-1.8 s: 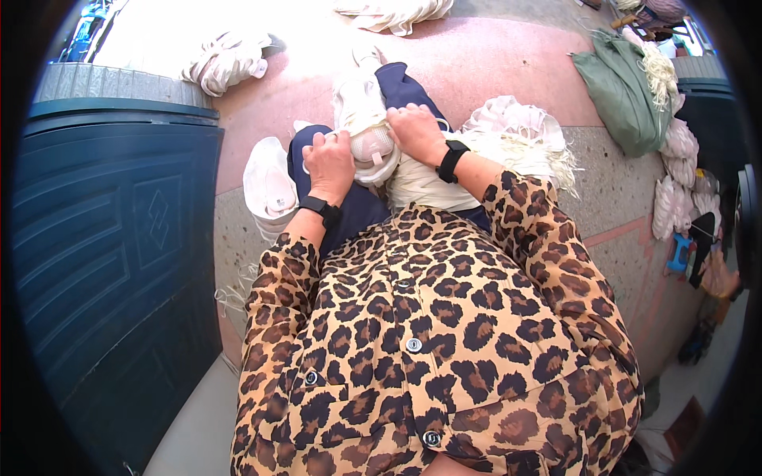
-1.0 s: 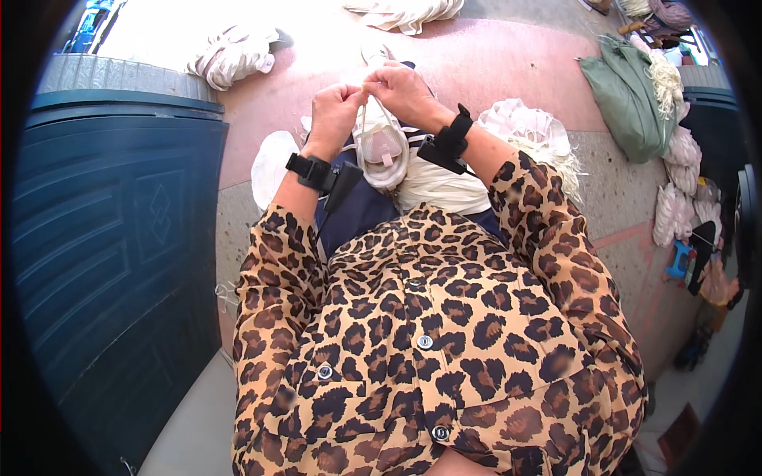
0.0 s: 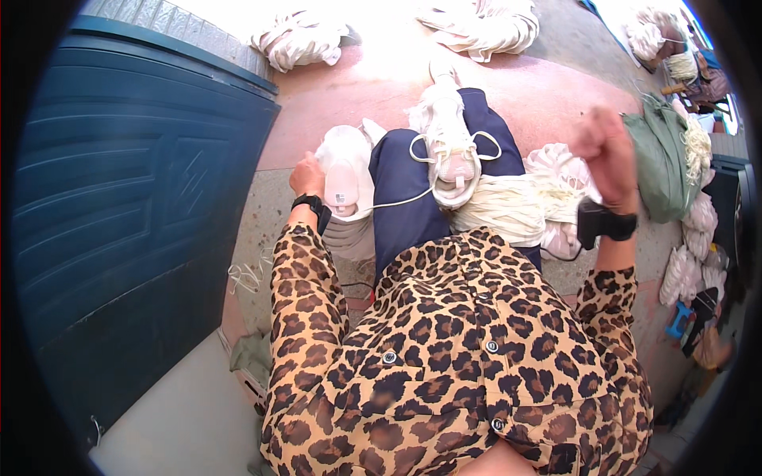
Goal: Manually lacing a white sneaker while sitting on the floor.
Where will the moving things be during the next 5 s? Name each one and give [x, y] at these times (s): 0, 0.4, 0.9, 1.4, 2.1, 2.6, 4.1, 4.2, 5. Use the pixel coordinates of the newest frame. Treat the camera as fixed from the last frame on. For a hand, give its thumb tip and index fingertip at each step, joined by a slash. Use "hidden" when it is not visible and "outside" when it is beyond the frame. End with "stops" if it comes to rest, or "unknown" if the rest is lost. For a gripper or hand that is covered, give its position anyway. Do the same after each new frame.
white and pink sneaker upper: [346, 173] [392, 144] [441, 157] [467, 157] [461, 144] [461, 144] [460, 157] stops
white shoelace: hidden hidden hidden hidden hidden [525, 139] [452, 131] [451, 131] [446, 130]
thin white cord: [387, 203] [442, 175] [374, 181] [445, 182] [492, 198] stops
left hand: [318, 159]/[311, 162] [309, 171]/[308, 183] [356, 169]/[359, 172] [397, 184]/[393, 166] [443, 211]/[445, 192] [447, 197]/[449, 185] [441, 135]/[438, 129] stops
right hand: [604, 114]/[590, 116] [436, 149]/[430, 174] [426, 151]/[423, 155] [481, 131]/[467, 126] [480, 95]/[477, 110] [521, 144]/[510, 153] [462, 133]/[460, 133] [462, 132]/[460, 132] [454, 133]/[455, 135]

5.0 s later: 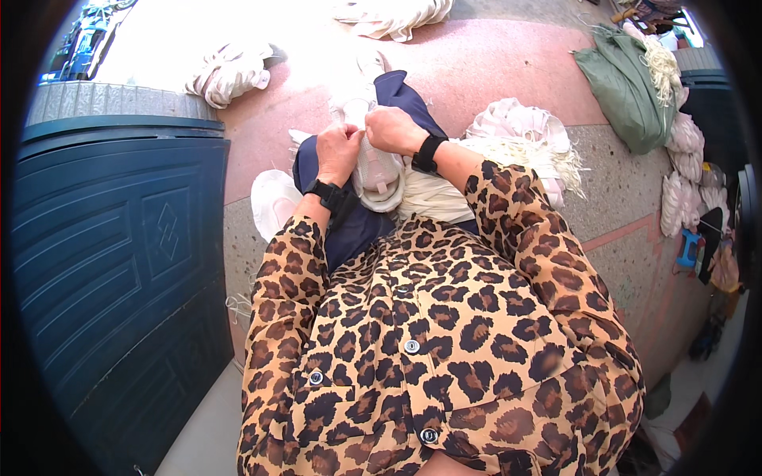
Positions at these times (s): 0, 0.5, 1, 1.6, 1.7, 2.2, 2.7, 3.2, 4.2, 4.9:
white shoelace: [362, 129] [357, 122] [360, 131] [365, 131] [368, 130] [367, 131] [383, 130] [373, 132] [366, 134] [365, 139]
left hand: [362, 132]/[355, 130] [356, 134]/[352, 131] [121, 268]/[118, 265] [169, 181]/[168, 173] [242, 159]/[238, 149] [342, 140]/[342, 145] [345, 138]/[343, 139] [351, 138]/[341, 144] [352, 150]/[345, 151] [351, 153]/[349, 149]
right hand: [371, 128]/[375, 130] [369, 131]/[361, 118] [549, 101]/[540, 93] [655, 90]/[654, 70] [600, 65]/[594, 50] [426, 112]/[419, 110] [392, 140]/[397, 146] [400, 131]/[400, 133] [382, 144]/[389, 136] [390, 136]/[388, 132]

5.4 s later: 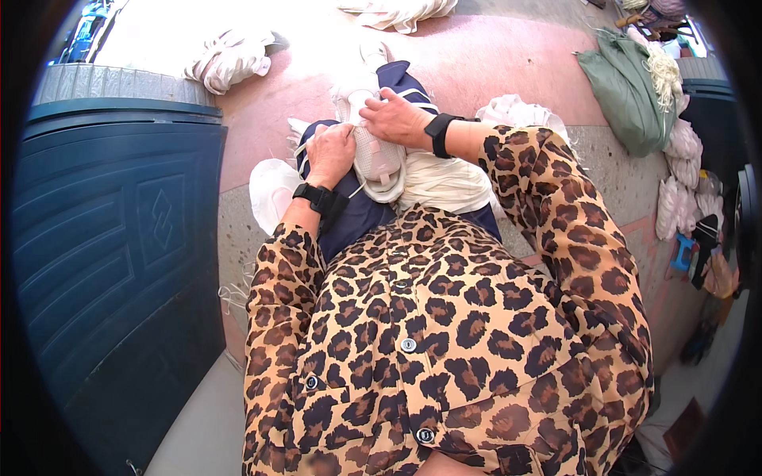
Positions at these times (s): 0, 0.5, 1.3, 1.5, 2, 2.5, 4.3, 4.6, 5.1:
white shoelace: [360, 125] [359, 123] [374, 117] [373, 120] [363, 117] [379, 94] [355, 109] [354, 122] [355, 129]
left hand: [351, 135]/[351, 132] [352, 134]/[352, 131] [367, 124]/[368, 124] [371, 128]/[370, 127] [346, 116]/[342, 113] [344, 105]/[345, 102] [106, 235]/[109, 236] [279, 142]/[288, 141] [338, 147]/[337, 151]
right hand: [379, 129]/[378, 124] [365, 132]/[366, 127] [387, 117]/[381, 121] [374, 123]/[368, 123] [365, 108]/[356, 112] outside [575, 6]/[569, 8] [399, 116]/[397, 119] [380, 129]/[382, 127]

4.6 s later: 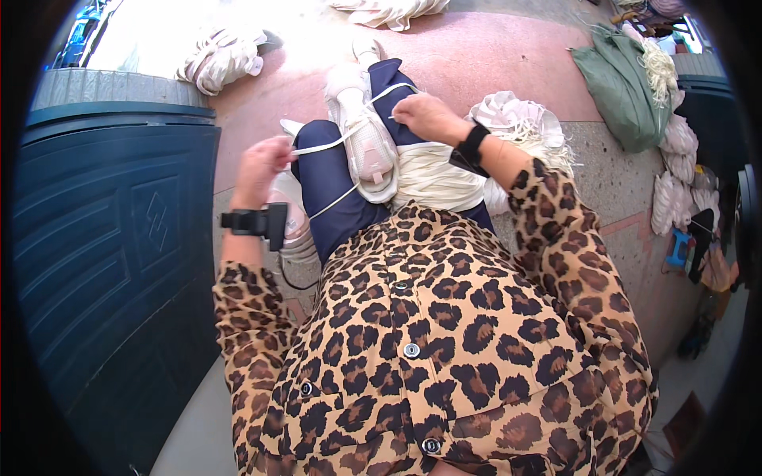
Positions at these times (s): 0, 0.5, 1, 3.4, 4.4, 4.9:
white shoelace: [355, 121] [355, 128] [360, 122] [364, 121] [371, 99] [376, 84]
left hand: [279, 140]/[288, 139] [338, 146]/[337, 150] [340, 136]/[339, 140] [340, 131]/[346, 111] [345, 122]/[346, 116] [311, 89]/[326, 94]
right hand: [399, 116]/[397, 118] [380, 128]/[382, 126] [383, 121]/[388, 116] [390, 109]/[390, 113] unknown

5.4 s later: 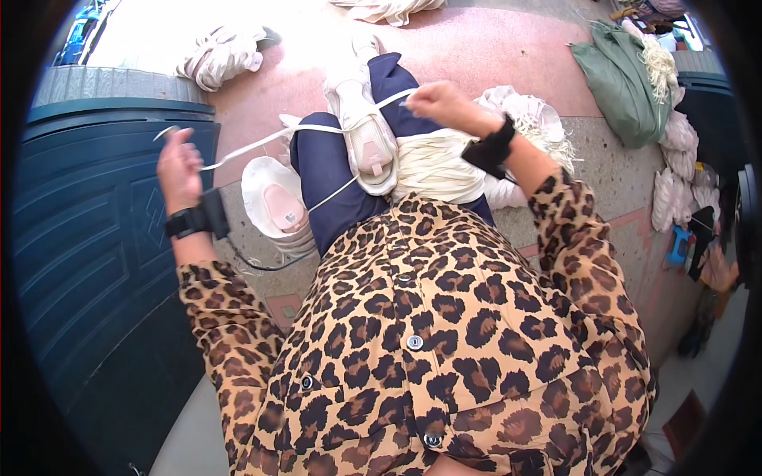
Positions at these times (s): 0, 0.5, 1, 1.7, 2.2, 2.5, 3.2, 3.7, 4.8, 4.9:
left hand: [175, 139]/[187, 138] [339, 143]/[337, 143] [337, 136]/[336, 141] [344, 143]/[341, 141] [352, 100]/[352, 97] [359, 140]/[356, 141] [352, 143]/[349, 145] [366, 141]/[364, 138] [351, 70]/[354, 78] [339, 70]/[342, 76]
right hand: [411, 101]/[410, 104] [380, 128]/[381, 125] [381, 118]/[387, 117] [389, 128]/[392, 124] [386, 128]/[384, 126] [384, 124]/[381, 124] [382, 137]/[371, 123] [385, 134]/[370, 118] [382, 128]/[379, 126] [384, 130]/[381, 129]

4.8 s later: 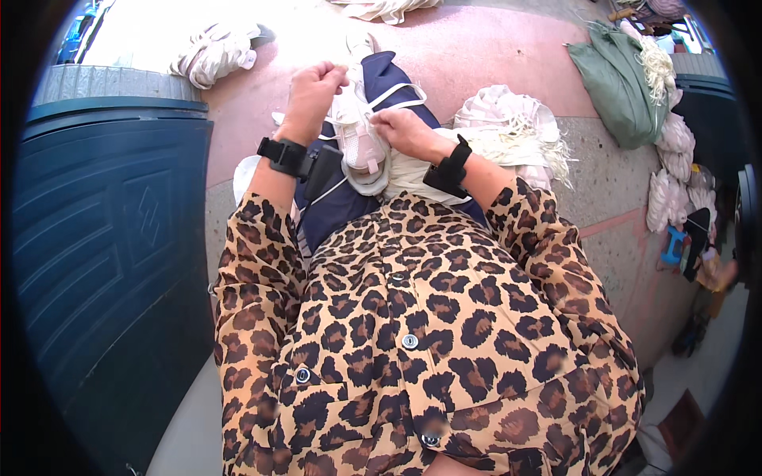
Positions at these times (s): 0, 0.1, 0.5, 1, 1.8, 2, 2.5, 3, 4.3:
white shoelace: [355, 119] [354, 117] [353, 119] [353, 120] [370, 125] [373, 123] [376, 125] [367, 128] [358, 125]
left hand: [347, 69]/[349, 77] [335, 68]/[338, 75] [323, 76]/[322, 70] [347, 134]/[346, 113] [331, 125]/[329, 124] [326, 127]/[323, 126] [339, 132]/[335, 133] [336, 165]/[331, 152] [195, 173]/[210, 174]
right hand: [377, 126]/[373, 125] [378, 128]/[375, 128] [372, 126]/[369, 131] [365, 125]/[364, 122] [424, 94]/[410, 101] [444, 90]/[429, 95] [597, 119]/[587, 109] [528, 75]/[522, 70] [377, 95]/[373, 96]

